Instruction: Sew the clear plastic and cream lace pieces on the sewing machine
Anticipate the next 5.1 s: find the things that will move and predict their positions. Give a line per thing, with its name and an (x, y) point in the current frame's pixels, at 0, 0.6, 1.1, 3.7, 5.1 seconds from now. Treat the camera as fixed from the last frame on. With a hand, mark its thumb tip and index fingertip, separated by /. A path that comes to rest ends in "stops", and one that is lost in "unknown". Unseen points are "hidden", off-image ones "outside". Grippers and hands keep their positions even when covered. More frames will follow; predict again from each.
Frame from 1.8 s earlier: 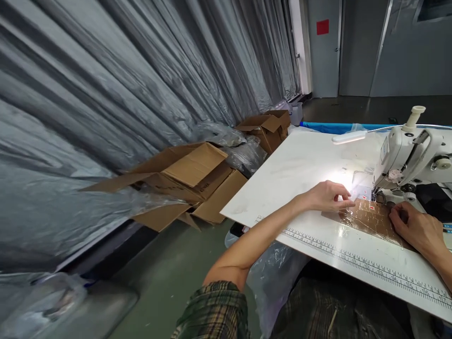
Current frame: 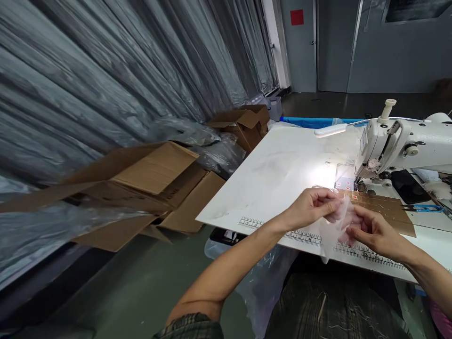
sheer cream lace piece: (338, 222) (339, 197) (336, 196) (349, 198) (352, 203)
left hand: (343, 204)/(340, 203) (328, 177)/(328, 182) (332, 173)/(334, 171) unknown
right hand: (342, 229)/(332, 215) (357, 194)/(356, 202) (356, 193)/(354, 199) (357, 200)/(360, 205) (371, 190)/(366, 200)

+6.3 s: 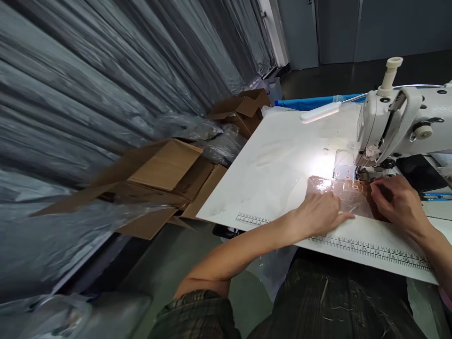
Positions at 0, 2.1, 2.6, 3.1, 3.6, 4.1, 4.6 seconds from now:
sheer cream lace piece: (349, 201) (334, 187) (347, 190) stops
left hand: (347, 212)/(331, 206) (348, 170)/(354, 159) (343, 196)/(339, 200) (344, 198)/(342, 200) (342, 196)/(343, 198) (345, 199)/(343, 198) (344, 200)/(345, 199)
right hand: (370, 187)/(369, 190) (350, 193)/(350, 186) (359, 190)/(347, 185) (365, 186)/(356, 183) (362, 195)/(349, 190) (364, 194)/(351, 189) (369, 192)/(357, 187)

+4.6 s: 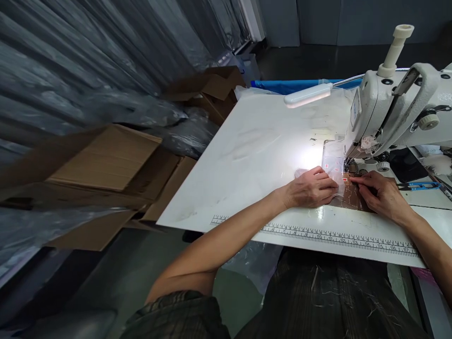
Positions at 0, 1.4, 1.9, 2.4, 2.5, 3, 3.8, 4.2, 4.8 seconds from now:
left hand: (335, 194)/(335, 193) (335, 200)/(336, 180) (334, 198)/(334, 182) (336, 206)/(338, 179) (338, 204)/(338, 180) (339, 179)/(338, 173) stops
right hand: (360, 185)/(347, 180) (351, 200)/(338, 191) (351, 199)/(338, 191) (351, 199)/(339, 191) (351, 199)/(338, 191) (352, 191)/(339, 183) stops

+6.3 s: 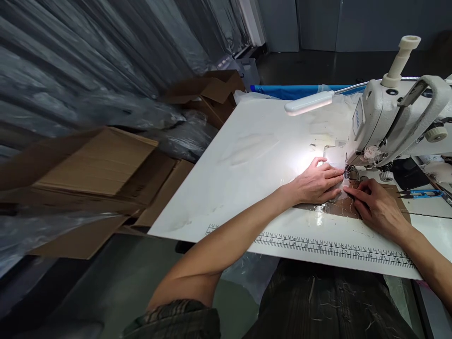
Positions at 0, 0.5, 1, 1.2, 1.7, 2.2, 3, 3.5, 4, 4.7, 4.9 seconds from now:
sheer cream lace piece: (339, 183) (339, 183) (338, 183) (338, 183) (338, 179) (337, 176) (337, 169) (336, 165) (333, 165) (322, 149) (301, 171)
left hand: (340, 189)/(344, 182) (340, 197)/(339, 199) (339, 201)/(339, 198) (337, 204)/(337, 199) (337, 200)/(337, 195) (337, 196)/(339, 187) (340, 195)/(339, 177) (340, 182)/(343, 170) (339, 148)/(340, 150) (321, 144)/(320, 148) (297, 171)/(297, 168)
right hand: (354, 198)/(343, 188) (356, 196)/(342, 187) (355, 197)/(343, 187) (356, 197)/(343, 187) (355, 196)/(342, 185) (350, 192)/(343, 183) (362, 177)/(357, 187) (362, 191)/(358, 180) (360, 192)/(354, 181) (358, 196)/(353, 182) (358, 198)/(354, 184)

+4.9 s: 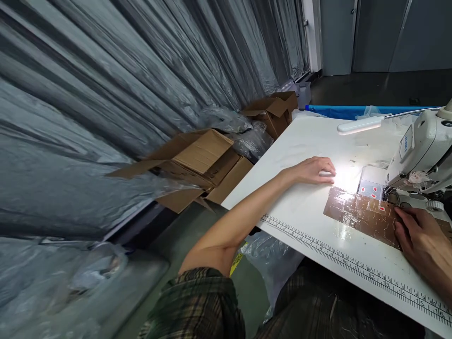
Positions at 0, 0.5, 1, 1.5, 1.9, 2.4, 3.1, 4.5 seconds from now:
sheer cream lace piece: (338, 183) (372, 215) (363, 205) (371, 214) stops
left hand: (334, 182)/(334, 179) (376, 218)/(361, 210) (365, 184)/(365, 176) (376, 218)/(374, 204) (376, 215)/(376, 214) (377, 199)/(376, 204) (379, 199)/(377, 206) (373, 216)/(367, 217)
right hand: (395, 223)/(392, 207) (377, 248)/(379, 204) (384, 209)/(386, 214) (387, 212)/(388, 216) (383, 220)/(374, 214) (398, 215)/(385, 214) (404, 221)/(412, 239) (389, 219)/(376, 207)

